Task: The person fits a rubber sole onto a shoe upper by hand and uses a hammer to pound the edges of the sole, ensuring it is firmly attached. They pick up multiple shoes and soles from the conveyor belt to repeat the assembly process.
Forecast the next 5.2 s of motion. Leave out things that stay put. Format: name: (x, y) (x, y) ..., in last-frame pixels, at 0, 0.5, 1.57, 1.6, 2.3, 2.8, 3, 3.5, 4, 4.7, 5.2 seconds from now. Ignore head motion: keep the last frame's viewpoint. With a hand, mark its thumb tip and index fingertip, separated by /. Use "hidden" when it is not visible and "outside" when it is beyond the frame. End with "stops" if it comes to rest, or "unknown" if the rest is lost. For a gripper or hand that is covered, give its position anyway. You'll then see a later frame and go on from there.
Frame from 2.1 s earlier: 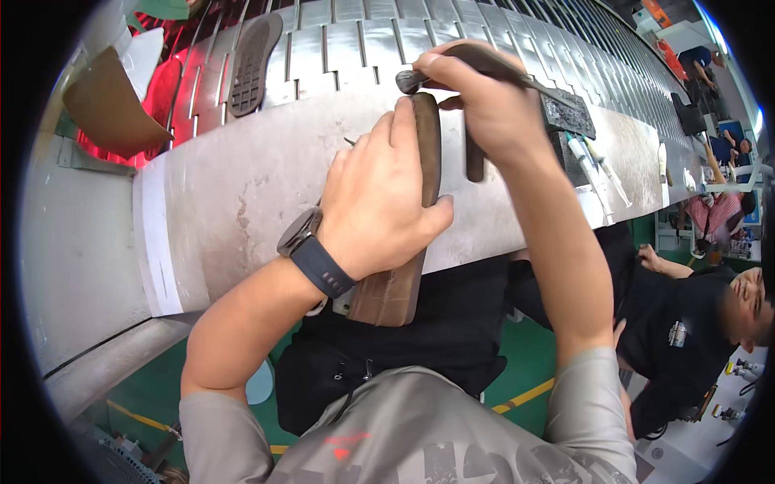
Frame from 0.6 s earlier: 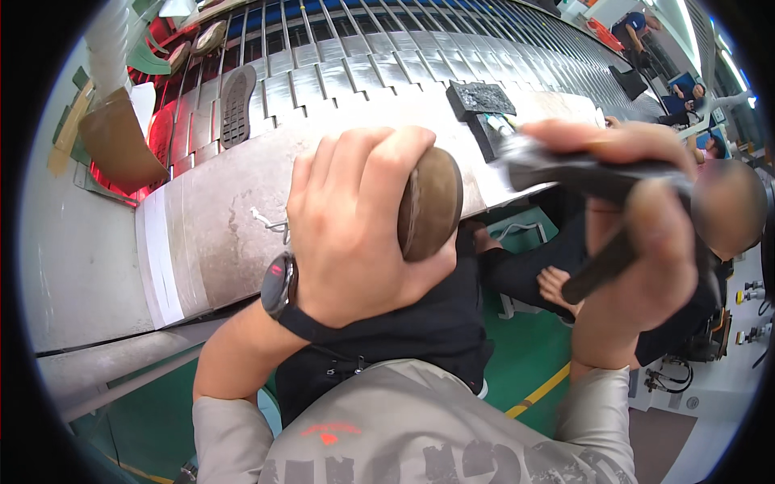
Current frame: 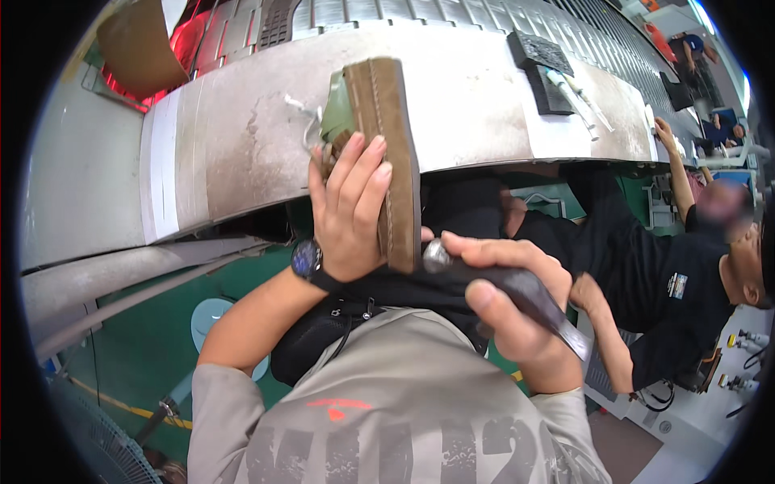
cobbler's hammer: (515, 294) (506, 286) (535, 284) (539, 284) (542, 246) (544, 204) (537, 208) (534, 164) (535, 183) (534, 203) (538, 197)
brown suede shoe with sole: (378, 157) (390, 157) (407, 155) (407, 155) (398, 153) stops
left hand: (423, 213)/(393, 168) (430, 204)/(412, 167) (424, 177)/(432, 165) (422, 178)/(430, 166) (418, 180)/(422, 172) (415, 184)/(421, 174) (415, 184)/(421, 174) (411, 184)/(417, 175) (426, 191)/(422, 169) (416, 178)/(423, 167) (414, 179)/(421, 162)
right hand: (473, 289)/(472, 254) (487, 288)/(490, 251) (487, 271)/(490, 239) (486, 273)/(488, 238) (490, 252)/(484, 215) (491, 223)/(485, 186) (492, 224)/(485, 184) (497, 170)/(481, 152) (509, 170)/(488, 158) (512, 192)/(492, 177) (494, 204)/(481, 187)

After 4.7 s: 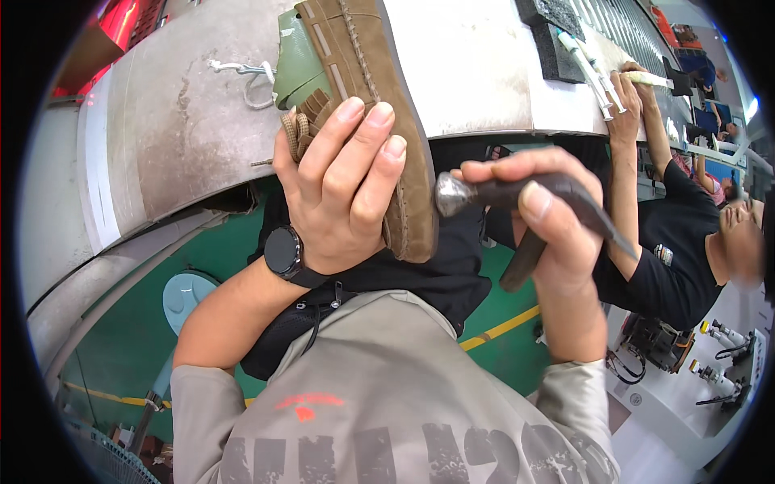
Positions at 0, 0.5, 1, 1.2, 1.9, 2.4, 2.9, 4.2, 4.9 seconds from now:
cobbler's hammer: (545, 203) (552, 198) (553, 228) (559, 267) (550, 148) (520, 23) (480, 25) stops
brown suede shoe with sole: (363, 121) (368, 126) (368, 129) (371, 131) (366, 98) (359, 70) (361, 114) (402, 195) (390, 171)
left hand: (390, 154)/(401, 145) (387, 155)/(399, 139) (389, 156)/(400, 142) (408, 169)/(401, 136) (419, 189)/(381, 144) (416, 195)/(371, 171) (282, 192)/(257, 127) (360, 102)/(297, 38) (399, 176)/(389, 109)
right hand: (523, 192)/(496, 165) (499, 208)/(480, 178) (495, 242)/(489, 194) (529, 274)/(538, 215) (523, 125)/(508, 106) outside outside (400, 269)/(435, 203) (368, 221)/(409, 160)

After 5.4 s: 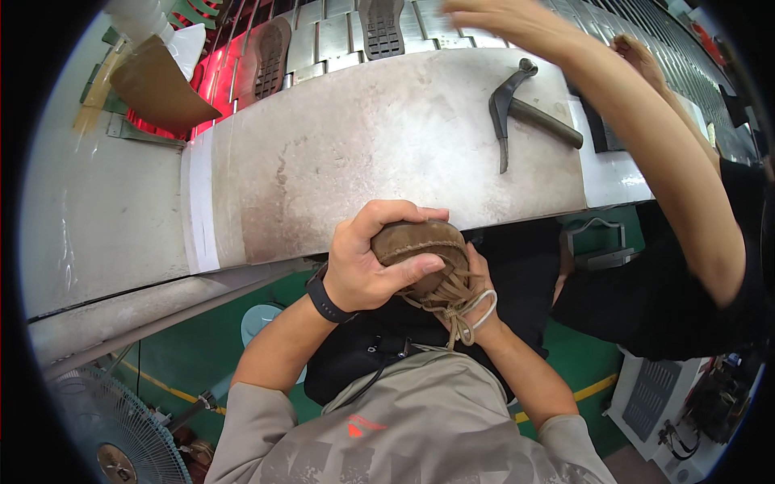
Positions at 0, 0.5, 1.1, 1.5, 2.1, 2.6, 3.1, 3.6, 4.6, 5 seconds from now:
brown suede shoe with sole: (430, 264) (410, 311) (329, 291) (292, 260) outside outside stops
dark rubber sole: (271, 57) (271, 57) (271, 57) (271, 57) (271, 57) (271, 57) (282, 46) (417, 96) (436, 88) (430, 122)
brown suede shoe upper on green last: hidden hidden hidden hidden hidden hidden hidden hidden (219, 56) (318, 203)
left hand: (436, 259)/(421, 212) (322, 151)/(421, 166) (267, 162)/(349, 141) (256, 160)/(319, 130) (334, 211)/(330, 198) (307, 161)/(325, 146) (296, 55)/(275, 47) (324, 27)/(330, 40) (205, 130)/(175, 95) (352, 283)/(361, 272)
right hand: (427, 293)/(467, 238) (439, 371)/(428, 299) (425, 341)/(376, 299) (402, 319)/(374, 268) (430, 20)/(453, 11) (393, 135)/(404, 101) (397, 119)/(404, 103) (412, 107)/(410, 125) (440, 97)/(432, 79) (453, 113)/(433, 97)

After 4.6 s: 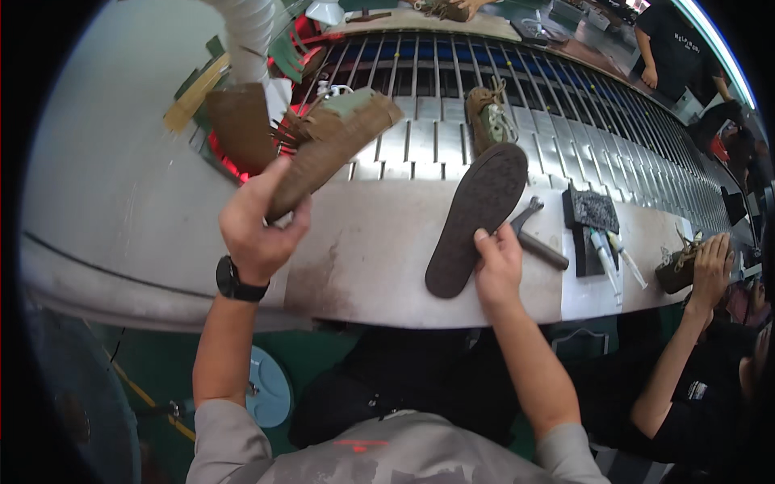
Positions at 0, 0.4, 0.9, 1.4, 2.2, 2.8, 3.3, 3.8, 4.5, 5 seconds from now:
dark rubber sole: (476, 220) (469, 240) (467, 243) (463, 240) (481, 317) (398, 347) (392, 328) (394, 326) (413, 303) (444, 276)
brown suede shoe upper on green last: (333, 143) (372, 283) (371, 291) (369, 285) (357, 286) (355, 295) (347, 305) (353, 301) (356, 291) (392, 268)
left hand: (306, 198)/(295, 160) (378, 348)/(394, 341) (392, 346)/(376, 265) (378, 359)/(398, 342) (346, 223)/(375, 168) (305, 252)/(401, 210) (362, 404)/(408, 251) (370, 394)/(413, 259) (362, 194)/(437, 202) (390, 155)/(450, 151)
right hand: (477, 225)/(473, 209) (483, 239)/(472, 224) (492, 234)/(474, 227) (508, 228)/(475, 228) (474, 343)/(472, 289) (404, 362)/(406, 342) (391, 361)/(380, 327) (394, 357)/(383, 323) (426, 295)/(402, 271) (448, 253)/(439, 216)

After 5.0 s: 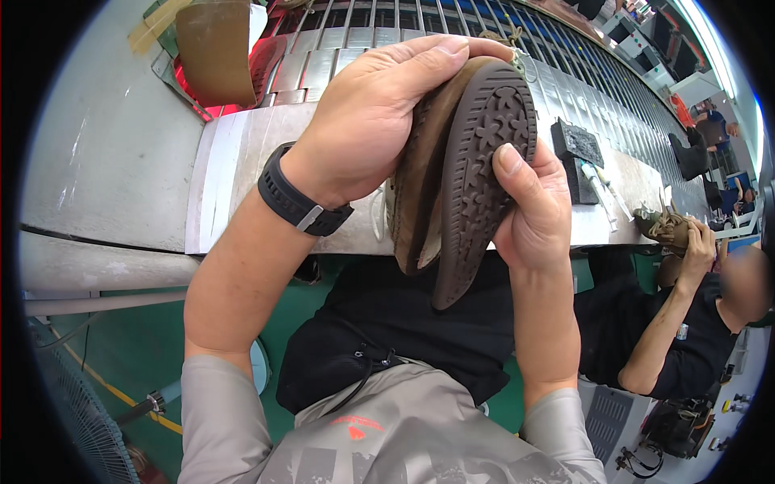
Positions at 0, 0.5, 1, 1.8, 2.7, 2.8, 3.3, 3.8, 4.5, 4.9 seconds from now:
dark rubber sole: (482, 179) (478, 181) (480, 174) (376, 272) (303, 281) (299, 280) (288, 278) (388, 254) (459, 188) (442, 186)
brown suede shoe upper on green last: (426, 169) (421, 180) (423, 174) (393, 214) (327, 237) (326, 237) (321, 238) (381, 201) (409, 152) (409, 159)
left hand: (449, 35)/(498, 49) (487, 48)/(515, 61) (491, 103)/(502, 51) (344, 298)/(368, 173) (252, 244)/(273, 214) (256, 235)/(261, 221) (309, 259)/(253, 227) (336, 231)/(331, 226) (432, 133)/(447, 61) (458, 255)/(435, 77)
right hand: (504, 145)/(480, 114) (506, 144)/(486, 112) (500, 139)/(486, 113) (382, 281)/(394, 270) (332, 284)/(351, 275) (327, 287)/(345, 282) (324, 285)/(348, 285) (414, 247)/(437, 222) (413, 228)/(508, 170) (405, 219)/(466, 172)

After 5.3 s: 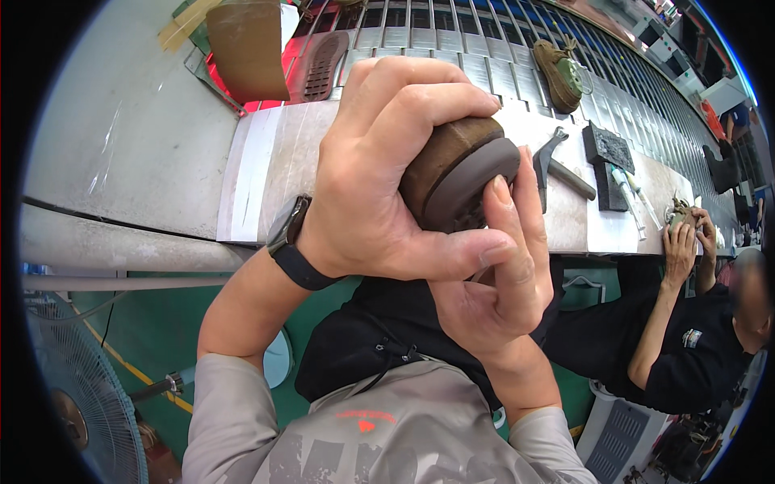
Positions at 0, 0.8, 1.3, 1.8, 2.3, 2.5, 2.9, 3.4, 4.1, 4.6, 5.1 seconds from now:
dark rubber sole: (470, 188) (482, 185) (466, 166) (452, 161) (447, 161) (441, 173) (436, 168) (440, 173) (441, 177) (443, 179) (444, 185)
brown suede shoe upper on green last: (446, 157) (450, 161) (425, 183) (417, 183) (411, 186) (410, 187) (410, 190) (413, 190) (413, 192) (413, 195) (417, 201)
left hand: (492, 249)/(472, 88) (486, 187)/(473, 96) (444, 55)/(459, 74) (415, 45)/(443, 79) (412, 48)/(429, 79) (414, 66)/(413, 101) (408, 70)/(422, 91) (413, 73)/(409, 107) stops
right hand: (436, 220)/(478, 170) (432, 226)/(480, 170) (445, 179)/(467, 115) (439, 184)/(448, 122) (440, 179)/(433, 122) (430, 187)/(433, 129) (438, 198)/(431, 144) (433, 219)/(439, 160) (431, 239)/(441, 174) (440, 242)/(443, 186) (449, 257)/(456, 182)

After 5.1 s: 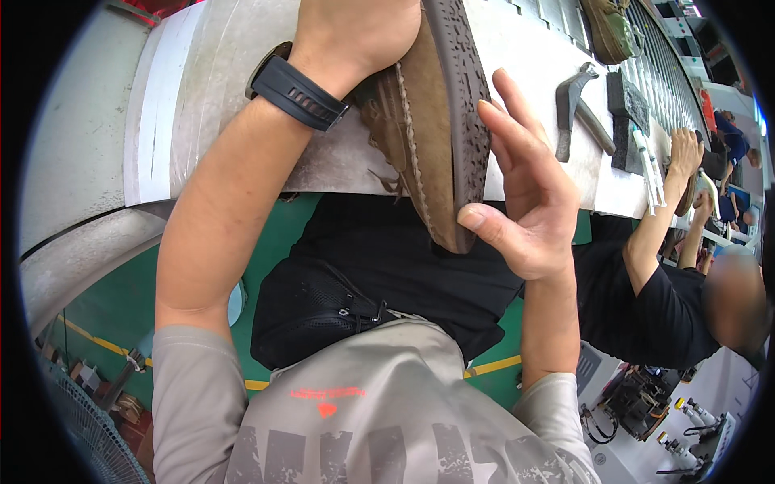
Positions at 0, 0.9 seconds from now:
dark rubber sole: (466, 109) outside
brown suede shoe upper on green last: (417, 127) outside
right hand: (457, 216)/(481, 106) (472, 50)/outside

